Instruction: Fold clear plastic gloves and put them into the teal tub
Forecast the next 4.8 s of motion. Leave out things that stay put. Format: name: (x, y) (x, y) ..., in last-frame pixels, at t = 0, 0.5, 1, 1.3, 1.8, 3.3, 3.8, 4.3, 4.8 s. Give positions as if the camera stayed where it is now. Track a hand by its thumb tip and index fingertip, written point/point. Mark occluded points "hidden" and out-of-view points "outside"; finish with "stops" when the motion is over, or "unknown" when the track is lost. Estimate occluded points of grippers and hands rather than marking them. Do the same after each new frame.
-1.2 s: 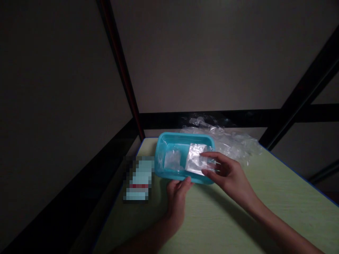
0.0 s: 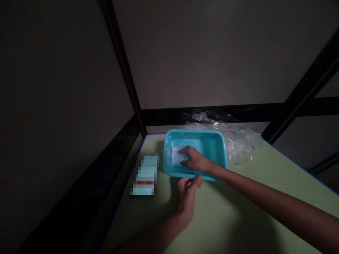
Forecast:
teal plastic tub: (196, 153) (196, 154) (195, 153) (193, 151) (174, 137) (160, 134) stops
folded clear plastic glove: (181, 155) (181, 154) (182, 154) (181, 155) (166, 143) hidden hidden hidden hidden
left hand: (200, 176)/(196, 182) (202, 176)/(197, 182) (200, 172)/(197, 178) (197, 167)/(193, 174) (176, 149)/(170, 156) (161, 135)/(159, 139) (166, 141)/(162, 144) (193, 168)/(190, 166) (192, 169)/(191, 166)
right hand: (183, 164)/(177, 153) (185, 165)/(176, 154) (188, 160)/(181, 149) (199, 154)/(193, 148) (217, 160)/(216, 164) (207, 170)/(204, 171) (218, 162)/(215, 163) (236, 147)/(236, 139) (229, 150)/(231, 139)

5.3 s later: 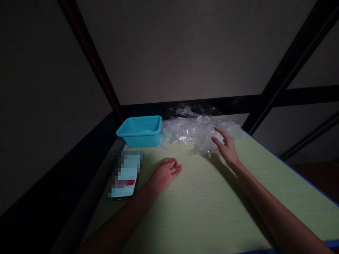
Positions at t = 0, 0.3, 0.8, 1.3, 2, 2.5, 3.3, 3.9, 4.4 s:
clear plastic glove: hidden (207, 128) (190, 116) (177, 124) (173, 166) (176, 194) (182, 202) (196, 200) (195, 203)
left hand: (175, 163)/(173, 161) (175, 165)/(173, 162) (174, 164)/(173, 162) (169, 158)/(175, 157) (163, 154)/(174, 155) (160, 152)/(173, 153) (166, 157)/(172, 149) (170, 166)/(168, 156) (181, 181)/(186, 171)
right hand: (211, 137)/(211, 129) (208, 124)/(208, 119) (196, 104)/(196, 92) (178, 155)/(167, 143) (185, 194)/(183, 200) (199, 216)/(198, 222) (184, 200)/(175, 181) (196, 186)/(198, 189) (195, 179)/(191, 178)

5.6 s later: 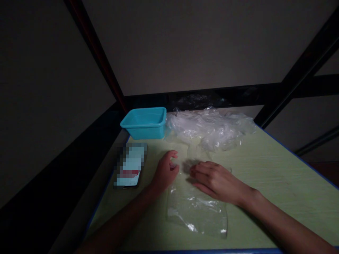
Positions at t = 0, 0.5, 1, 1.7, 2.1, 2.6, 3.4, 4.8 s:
clear plastic glove: (197, 196) (197, 190) (193, 194) (192, 192) (194, 189) (197, 186) (197, 192) (196, 192)
left hand: (175, 167)/(178, 156) (171, 154)/(171, 156) (172, 152)/(173, 156) (171, 151)/(172, 156) (170, 148)/(176, 155) (160, 139)/(171, 147) (181, 162)/(188, 157) (174, 159)/(178, 153)
right hand: (192, 187)/(191, 183) (194, 246)/(192, 239) (201, 253)/outside (186, 241)/(176, 228) unknown

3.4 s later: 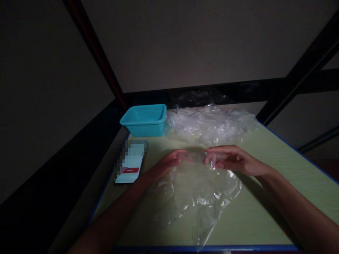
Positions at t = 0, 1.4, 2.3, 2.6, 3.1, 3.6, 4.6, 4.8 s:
clear plastic glove: (197, 189) (196, 189) (194, 188) (194, 187) (194, 182) (195, 181) (194, 176) (195, 175)
left hand: (181, 159)/(188, 154) (174, 157)/(178, 150) (193, 178)/(187, 157) (191, 176)/(187, 158) (198, 186)/(203, 192) (198, 185)/(202, 189) (201, 192)/(202, 190) (197, 187)/(200, 190)
right hand: (216, 166)/(204, 153) (213, 151)/(207, 147) (191, 170)/(185, 155) (195, 173)/(185, 158) (220, 200)/(208, 198) (212, 190)/(211, 194) (214, 186)/(213, 188) (215, 184)/(213, 186)

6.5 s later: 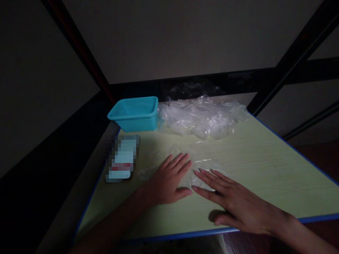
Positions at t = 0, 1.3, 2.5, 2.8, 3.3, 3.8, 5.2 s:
clear plastic glove: (190, 169) (188, 169) (185, 167) (184, 167) (186, 174) stops
left hand: (191, 193)/(192, 165) (190, 175)/(187, 156) (177, 197)/(181, 184) (175, 193)/(179, 185) (180, 204)/(183, 189) (171, 194)/(180, 183) (161, 186)/(167, 185)
right hand: (211, 222)/(193, 190) (196, 167)/(190, 148) (203, 188)/(197, 185) (204, 187)/(203, 190) (210, 202)/(206, 205) (211, 212)/(203, 211) (206, 188)/(203, 195)

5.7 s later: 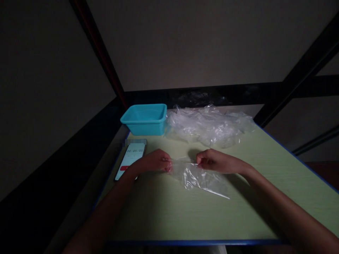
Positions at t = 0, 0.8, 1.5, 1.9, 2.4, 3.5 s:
left hand: (170, 169)/(169, 175) (168, 159)/(167, 154) (152, 168)/(151, 169) (148, 170)/(147, 172) (142, 180)/(143, 181) (211, 207)/(208, 175)
right hand: (199, 169)/(201, 172) (198, 163)/(198, 167) (220, 210)/(210, 182) (222, 211)/(213, 185) (228, 209)/(217, 185) (211, 207)/(210, 175)

